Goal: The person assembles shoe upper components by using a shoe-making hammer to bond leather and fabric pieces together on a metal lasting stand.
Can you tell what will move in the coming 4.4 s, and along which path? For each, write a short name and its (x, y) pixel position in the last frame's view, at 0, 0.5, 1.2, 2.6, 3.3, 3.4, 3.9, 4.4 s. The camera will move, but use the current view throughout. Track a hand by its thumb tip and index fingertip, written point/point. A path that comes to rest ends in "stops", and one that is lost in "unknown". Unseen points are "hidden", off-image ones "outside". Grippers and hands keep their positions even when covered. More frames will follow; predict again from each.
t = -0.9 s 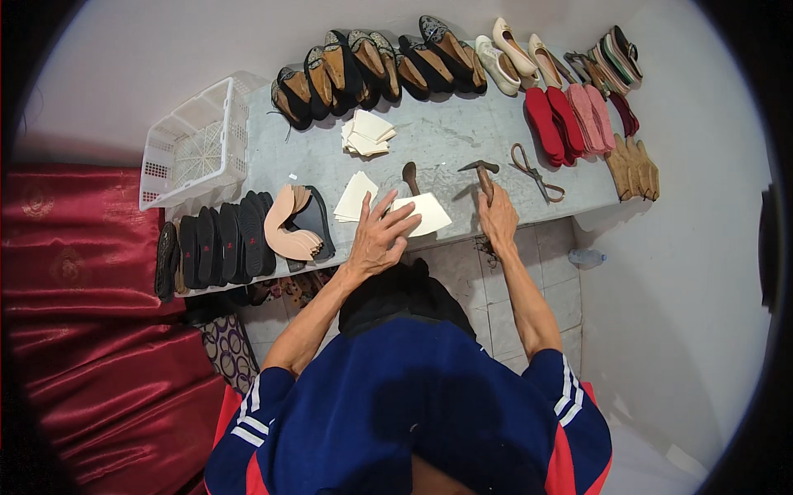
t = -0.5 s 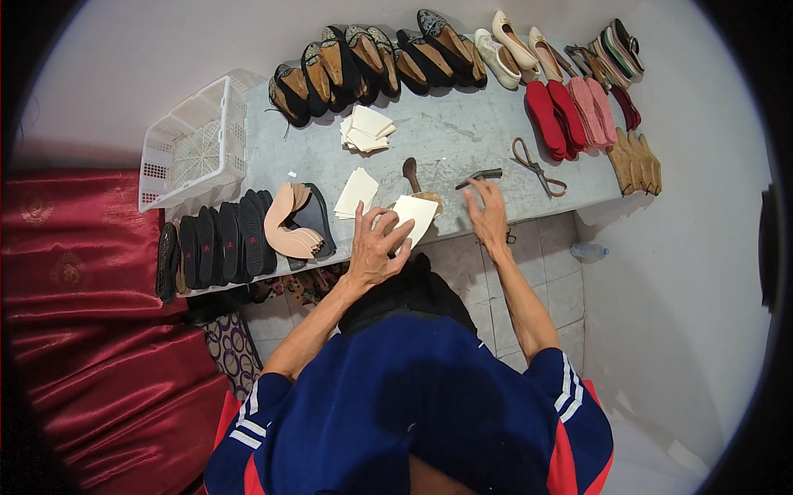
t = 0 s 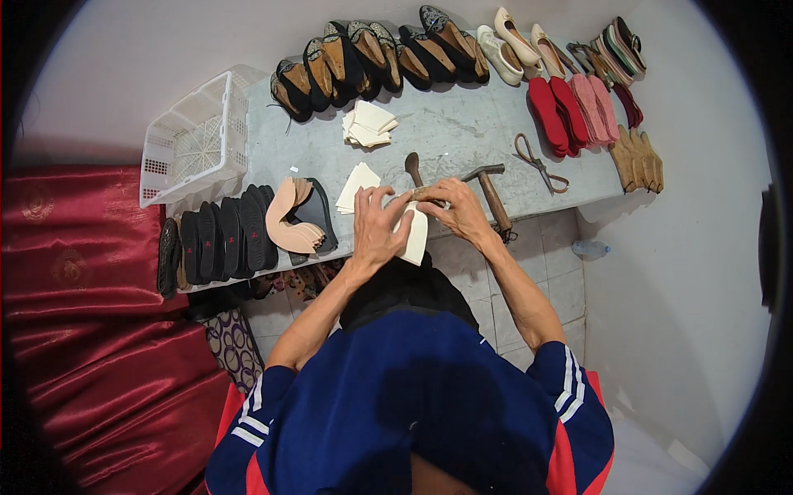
wooden-handled shoemaking hammer: (488, 189) (488, 189) (488, 189) (450, 197) stops
left hand: (409, 218)/(409, 198) (409, 213)/(411, 199) (409, 219)/(414, 207) (425, 210)/(418, 198) (415, 214)/(411, 202) (416, 214)/(412, 202) (415, 213)/(410, 199) (409, 217)/(406, 205)
right hand: (422, 207)/(422, 197) (427, 209)/(426, 198) (434, 219)/(426, 208) (450, 205)/(454, 203) (446, 206)/(452, 210) (445, 207)/(450, 209) (440, 212)/(445, 214) (439, 211)/(447, 216)

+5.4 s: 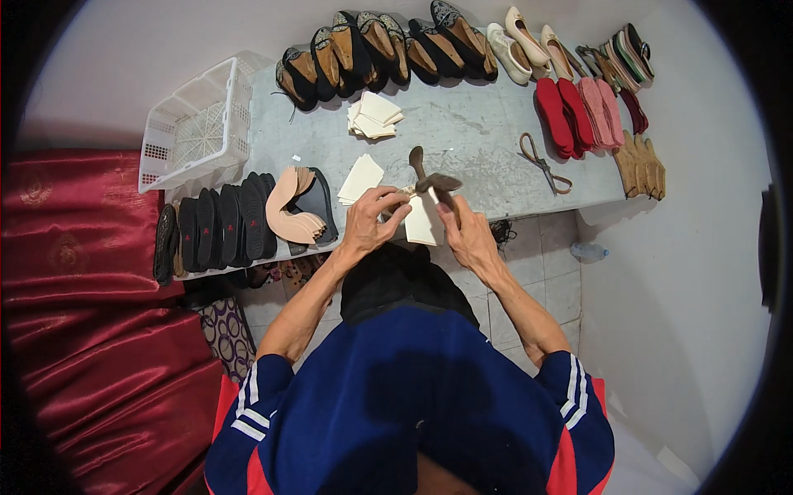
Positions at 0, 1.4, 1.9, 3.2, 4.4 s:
wooden-handled shoemaking hammer: (444, 194) (441, 197) (435, 196) (429, 204) (490, 184)
cream leather upper piece: (421, 219) (424, 216) (423, 215) (429, 193) (380, 112)
left hand: (407, 210)/(404, 199) (411, 208)/(407, 199) (409, 211)/(405, 201) (409, 208)/(386, 185) (358, 182)/(345, 170)
right hand: (439, 205)/(448, 213) (438, 207)/(442, 201) (434, 208)/(440, 205) (429, 214)/(432, 205) (487, 192)/(497, 182)

